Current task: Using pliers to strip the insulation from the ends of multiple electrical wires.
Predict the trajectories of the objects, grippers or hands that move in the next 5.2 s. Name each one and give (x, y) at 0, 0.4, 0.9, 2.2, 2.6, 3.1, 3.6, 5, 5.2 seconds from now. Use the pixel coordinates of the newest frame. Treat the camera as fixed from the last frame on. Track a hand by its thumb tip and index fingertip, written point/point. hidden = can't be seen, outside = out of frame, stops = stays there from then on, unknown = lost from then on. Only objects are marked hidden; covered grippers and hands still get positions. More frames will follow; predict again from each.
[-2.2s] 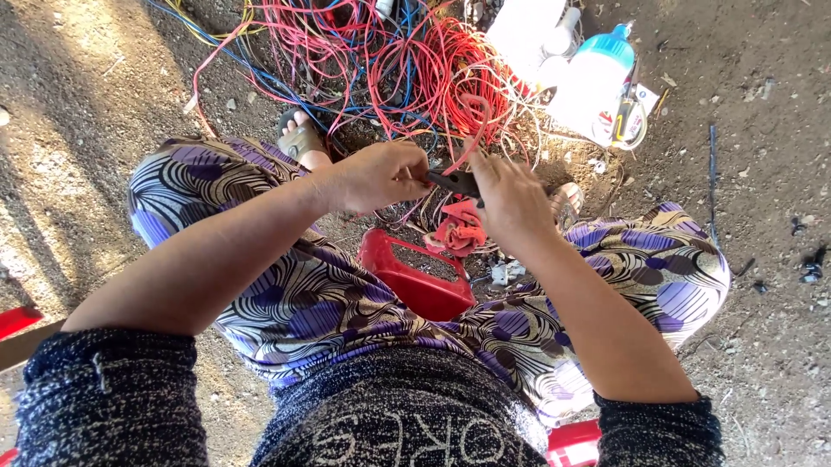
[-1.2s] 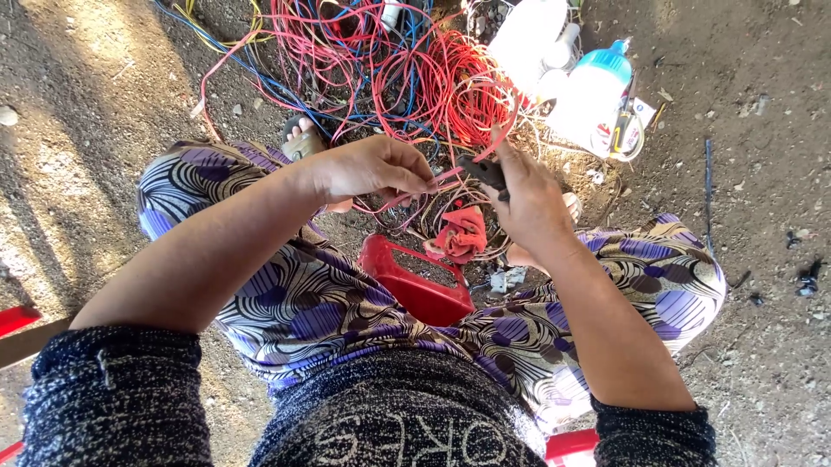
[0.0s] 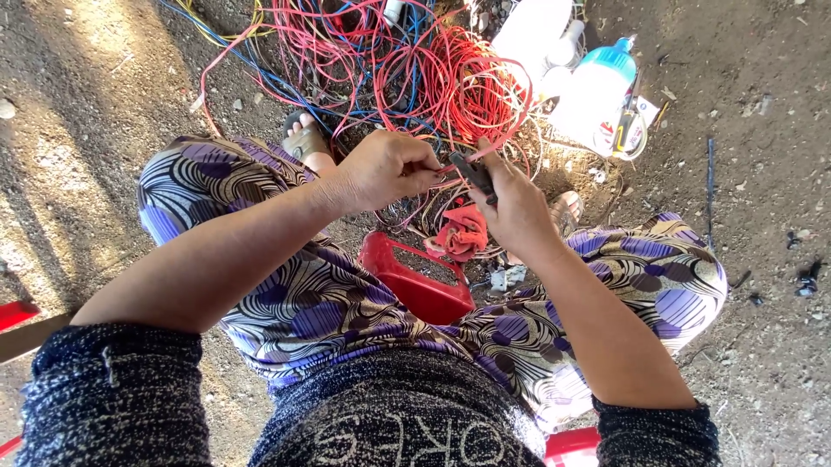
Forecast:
pliers with red and black handles: (483, 185) (474, 181) (479, 177) (478, 181) (478, 180) (472, 180) (471, 177) (469, 190) (467, 190)
long red electrical wire: (448, 169) (451, 165) (448, 158) (444, 157) (443, 156) (441, 156) (445, 152) (444, 141) (441, 141)
left hand: (432, 180)/(436, 176) (433, 176)/(435, 169) (430, 170)/(437, 161) (428, 169)/(437, 159) (423, 170)/(433, 164) (422, 170)/(434, 165) (431, 169)/(436, 162) (431, 178)/(453, 138) (427, 176)/(451, 138)
right hand: (473, 188)/(482, 133) (473, 187)/(481, 128) (474, 179)/(484, 123) (465, 188)/(476, 132) (466, 186)/(477, 130) (468, 187)/(476, 129) (464, 187)/(475, 128) (455, 204)/(465, 147) (452, 208)/(459, 147)

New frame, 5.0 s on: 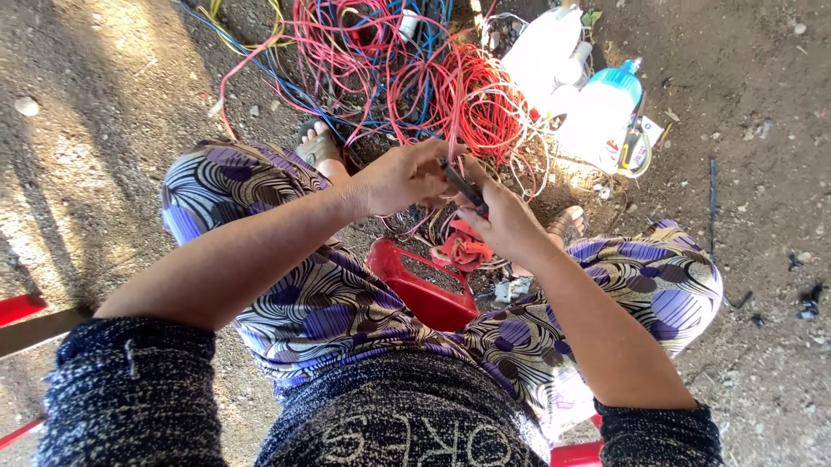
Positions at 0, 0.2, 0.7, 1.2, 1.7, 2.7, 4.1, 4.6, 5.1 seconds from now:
pliers with red and black handles: (474, 197) (472, 197) (467, 178) (454, 168) (449, 177) (456, 163) (476, 162) (455, 162) (450, 171)
long red electrical wire: (452, 149) (450, 149) (437, 153) (406, 118) (406, 155) (418, 160) (421, 155) (416, 161) (414, 163)
left hand: (439, 183)/(461, 147) (434, 182)/(459, 147) (418, 193)/(437, 152) (391, 155)/(397, 142) (386, 173)/(394, 159) (402, 176)/(413, 168) (390, 175)/(401, 168) (395, 179)/(404, 171) (398, 183)/(406, 174)
right hand: (461, 210)/(471, 156) (457, 214)/(466, 156) (479, 189)/(471, 127) (429, 185)/(426, 166) (424, 198)/(420, 180) (452, 168)/(452, 109) (459, 179)/(449, 135) (453, 170)/(456, 111) (449, 177)/(447, 120)

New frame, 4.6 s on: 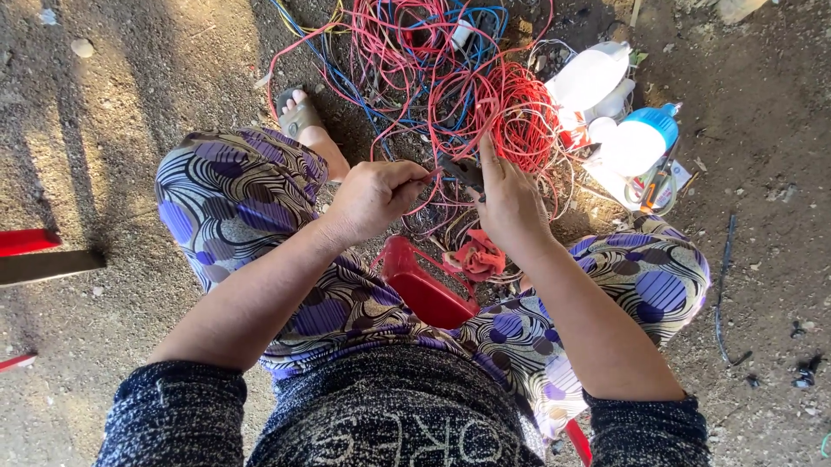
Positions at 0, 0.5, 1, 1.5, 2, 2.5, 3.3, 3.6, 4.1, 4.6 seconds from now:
pliers with red and black handles: (475, 178) (469, 186) (468, 191) (462, 197) (460, 191) (461, 196) (482, 188) (464, 197) (482, 189) (495, 186)
left hand: (417, 185)/(427, 179) (419, 189)/(428, 182) (414, 186)/(426, 184) (418, 179)/(428, 190) (422, 183)/(433, 191) (421, 181)/(429, 192) (420, 198)/(431, 216) (426, 186)/(438, 199) (423, 190)/(433, 208) (423, 193)/(429, 195)
right hand: (472, 185)/(486, 130) (467, 192)/(475, 137) (455, 204)/(466, 148) (444, 212)/(451, 153) (449, 193)/(456, 136) (445, 210)/(448, 147) (454, 200)/(456, 141) (456, 201)/(460, 142) (454, 204)/(446, 171) (478, 204)/(476, 170)

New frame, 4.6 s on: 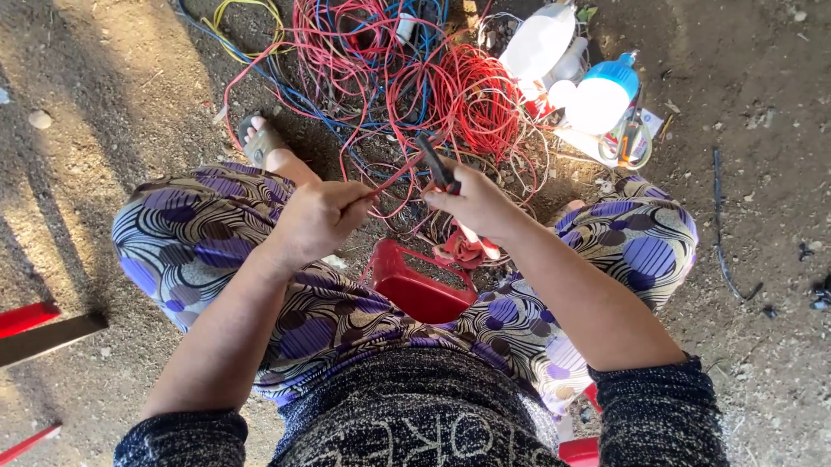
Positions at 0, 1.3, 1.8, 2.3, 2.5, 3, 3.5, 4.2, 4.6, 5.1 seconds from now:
pliers with red and black handles: (445, 179) (479, 199) (503, 198) (489, 190) (492, 195) (477, 223) (455, 213) (445, 211) (438, 202) (435, 200)
long red electrical wire: (392, 178) (268, 221) (233, 183) (189, 136) (262, 114) outside (386, 123) (416, 180) (419, 177) (415, 174)
left hand: (366, 202)/(374, 203) (122, 284)/(128, 289) unknown
right hand: (432, 201)/(424, 168) (459, 220)/(466, 214) (475, 200)/(487, 197) (478, 205)/(484, 194) (472, 206)/(474, 189) (463, 236)/(482, 196) (440, 232)/(435, 209) (426, 225)/(429, 176) (431, 213)/(442, 157) (429, 211)/(439, 152)

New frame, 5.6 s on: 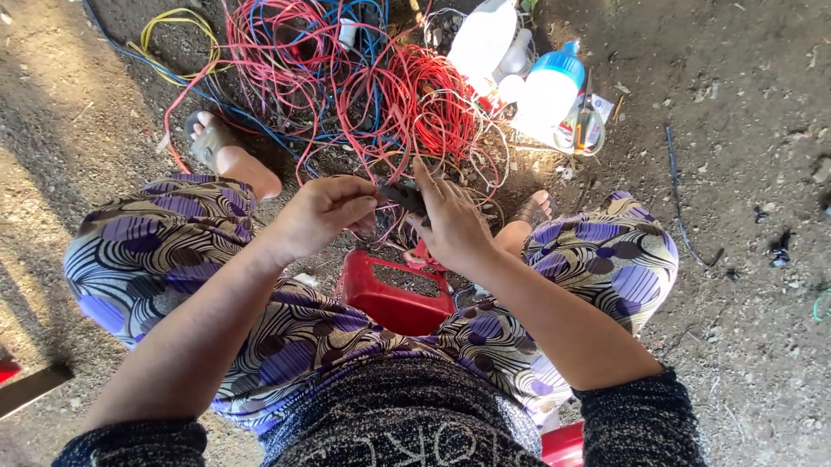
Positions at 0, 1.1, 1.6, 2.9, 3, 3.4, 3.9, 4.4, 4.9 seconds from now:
left hand: (369, 202)/(381, 194) (370, 208)/(381, 203) (355, 197)/(375, 195) (348, 188)/(346, 180) (352, 188)/(348, 178) (358, 204)/(364, 196) (356, 197)/(365, 191) (356, 199)/(366, 191) (360, 205)/(369, 200)
right hand: (410, 215)/(416, 157) (422, 214)/(418, 157) (405, 224)/(391, 195) (408, 226)/(408, 187) (405, 224)/(403, 186) (395, 235)/(377, 212) (401, 216)/(393, 185) (401, 224)/(393, 191) (400, 222)/(395, 196)

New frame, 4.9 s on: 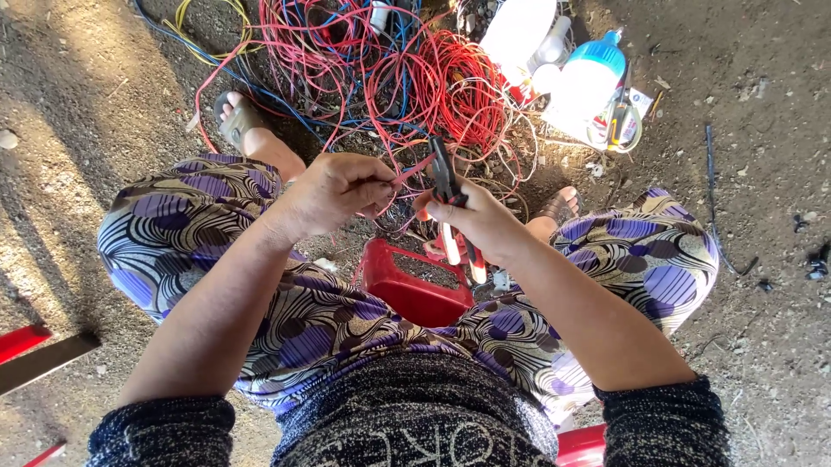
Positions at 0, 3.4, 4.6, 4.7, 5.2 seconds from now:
pliers with red and black handles: (451, 197) (536, 162) (517, 186) (527, 178) (527, 172)
long red electrical wire: (413, 170) (287, 40) (452, 121) (453, 113) (481, 114)
left hand: (388, 190)/(397, 186) outside (380, 58)/(365, 38) (387, 59)/(371, 34) (414, 93)/(413, 71)
right hand: (426, 211)/(422, 183) (513, 181)/(504, 157) (490, 182)/(493, 143) (503, 178)/(502, 133) (507, 170)/(509, 129)

